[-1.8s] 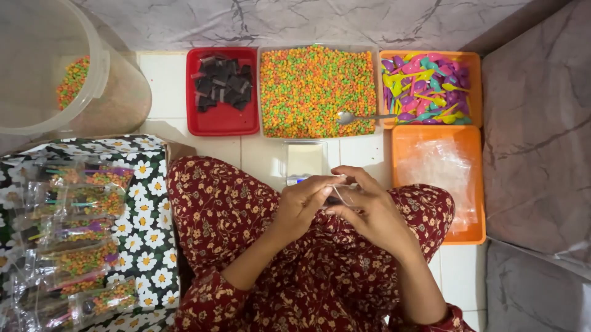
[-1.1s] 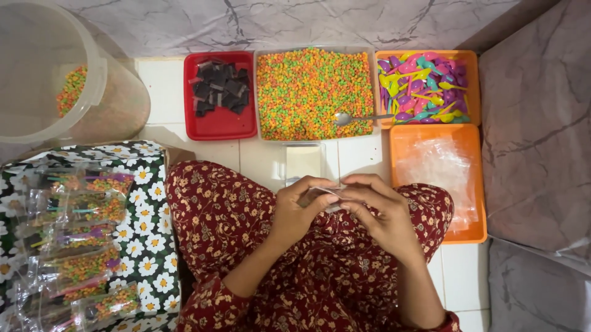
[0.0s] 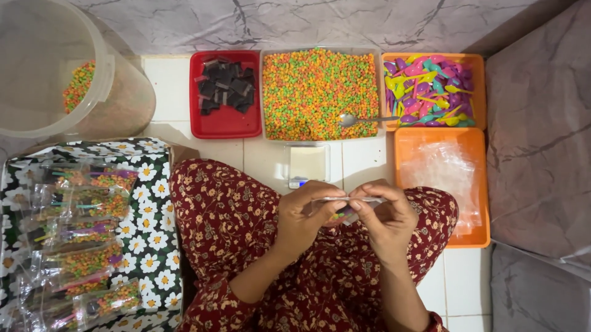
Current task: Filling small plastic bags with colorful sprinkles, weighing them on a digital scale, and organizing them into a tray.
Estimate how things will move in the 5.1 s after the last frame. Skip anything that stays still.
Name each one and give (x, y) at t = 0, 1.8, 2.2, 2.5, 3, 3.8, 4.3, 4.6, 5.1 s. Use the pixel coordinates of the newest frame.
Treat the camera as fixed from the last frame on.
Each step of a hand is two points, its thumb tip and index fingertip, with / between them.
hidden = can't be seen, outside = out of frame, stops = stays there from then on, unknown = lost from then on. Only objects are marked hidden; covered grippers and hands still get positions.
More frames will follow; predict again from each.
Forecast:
filled clear sprinkle bag with purple spoon: (342, 210) (91, 276) (121, 282) (101, 296) (101, 296) (101, 296) hidden hidden hidden
left hand: (341, 203)/(341, 193) (25, 310)/(14, 308) (60, 314)/(35, 318) (139, 283)/(107, 279) (126, 286)/(91, 286) (272, 167)/(253, 144) (279, 187)/(276, 170) (301, 190)/(301, 175) (339, 209)/(338, 196)

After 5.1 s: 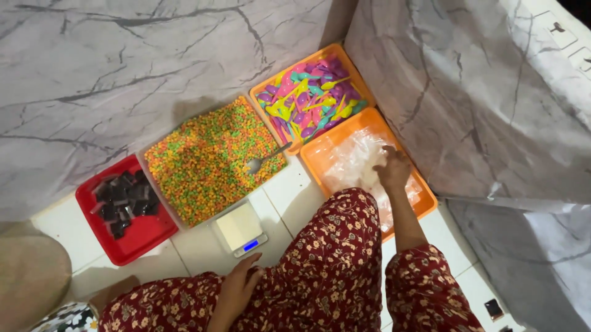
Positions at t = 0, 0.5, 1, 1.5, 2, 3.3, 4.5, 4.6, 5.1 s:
small clear zip bag: hidden (377, 181) (271, 244) (246, 273) (249, 265) (262, 214) (274, 180) (270, 185) (250, 238)
yellow plastic spoon: hidden hidden hidden hidden hidden hidden (318, 127) (314, 151) (268, 216)
left hand: (262, 272)/(259, 256) (276, 260)/(277, 237) (267, 250)/(238, 223) (259, 263)/(234, 242) (253, 278)/(252, 252) (282, 223)/(266, 199) (291, 192)/(273, 166) (288, 197)/(271, 170) (269, 253)/(255, 217)
right hand: (376, 169)/(385, 148) (379, 178)/(378, 176) (293, 257)/(297, 240) (250, 268)/(251, 264) (259, 264)/(260, 266) (304, 170)/(292, 166) (341, 114)/(347, 110) (341, 136)/(348, 132) (286, 199)/(287, 196)

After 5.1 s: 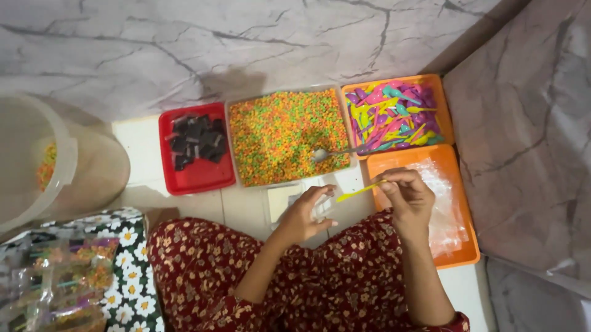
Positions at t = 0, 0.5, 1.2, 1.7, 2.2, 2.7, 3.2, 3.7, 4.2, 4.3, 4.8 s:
small clear zip bag: (322, 207) (309, 231) (284, 216) (258, 196) (263, 178) (275, 170) (285, 148) (277, 149) (271, 159) (272, 160) (279, 145)
yellow plastic spoon: (358, 192) hidden hidden hidden (263, 177) (276, 170) (286, 151) hidden hidden hidden hidden
metal spoon: (336, 152) (336, 152) (340, 155) (341, 152) (347, 149) (328, 145) (323, 125) (333, 125) (326, 158) (323, 153) (311, 129)
left hand: (335, 226)/(333, 191) (317, 251)/(319, 235) (298, 227)/(289, 203) (268, 195)/(255, 182) (280, 177)/(256, 156) (282, 171)/(265, 153) (291, 151)/(272, 126) (289, 150)/(267, 127) (286, 159)/(258, 137) (286, 163)/(259, 139) (303, 148)/(281, 119)
right hand: (382, 183)/(384, 180) (316, 243)/(312, 246) (340, 167)/(339, 155) (353, 146)/(353, 142) (365, 138)/(366, 131) (339, 132)/(335, 129) (342, 103)/(342, 93) (345, 115)/(342, 103) (329, 147)/(329, 146) (336, 142)/(337, 138) (318, 118)/(314, 109)

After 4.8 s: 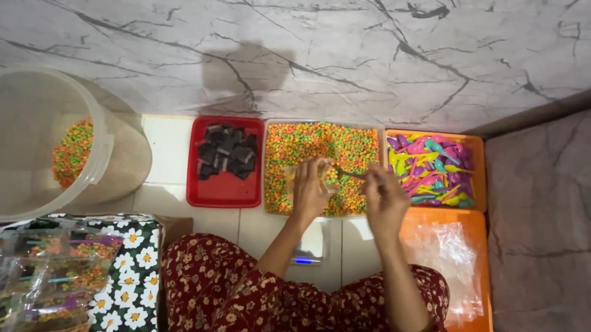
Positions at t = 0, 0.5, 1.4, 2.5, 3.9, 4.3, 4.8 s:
small clear zip bag: (309, 177) (306, 179) (316, 174) (315, 194) (312, 232) stops
metal spoon: (351, 173) (367, 176) (353, 171) (358, 198) stops
left hand: (340, 191)/(325, 159) (327, 190)/(305, 161) (331, 189)/(313, 158) (320, 192)/(318, 179) (265, 238)/(261, 223) (272, 245)/(272, 239) (273, 250)/(274, 245)
right hand: (371, 175)/(370, 165) (383, 180)/(381, 173) (382, 168)/(384, 154) (374, 199)/(390, 183) (337, 240)/(341, 236) (356, 239)/(364, 232) (354, 242)/(360, 234)

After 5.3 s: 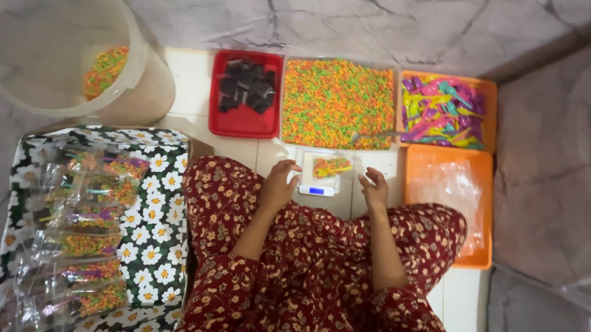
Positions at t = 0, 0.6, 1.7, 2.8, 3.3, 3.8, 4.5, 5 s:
small clear zip bag: (331, 167) (331, 167) (282, 123) (321, 167) (334, 178) (342, 179) (340, 180) (347, 196)
small dark chocolate sachet: hidden hidden (235, 90) (328, 163) (340, 177) (348, 182) (344, 181) (353, 197)
left hand: (297, 177)/(299, 171) (260, 125)/(257, 119) (241, 87)/(239, 87) (319, 158)/(318, 153) (333, 170)/(335, 167) (344, 180)/(337, 177) (356, 192)/(356, 166) (353, 192)/(365, 176)
right hand: (360, 175)/(369, 168) (351, 168)/(355, 167) (286, 124)/(286, 121) (334, 180)/(340, 178) (346, 187)/(351, 189) (357, 187)/(354, 191) (361, 191)/(359, 196) (358, 205)/(353, 191)

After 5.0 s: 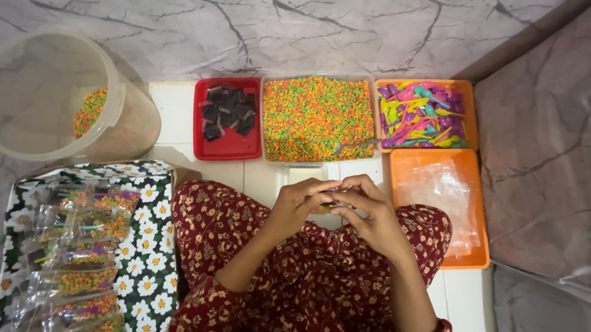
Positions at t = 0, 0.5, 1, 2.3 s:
small clear zip bag: (326, 202) (328, 210) (332, 216) (347, 214)
small dark chocolate sachet: (329, 202) (330, 199) (335, 207) (349, 211)
left hand: (328, 198)/(338, 181) (334, 202)/(340, 181) (335, 210)/(336, 197) (346, 213)/(347, 199)
right hand: (335, 209)/(327, 197) (350, 204)/(348, 192) (352, 210)/(365, 195) (357, 215)/(374, 200)

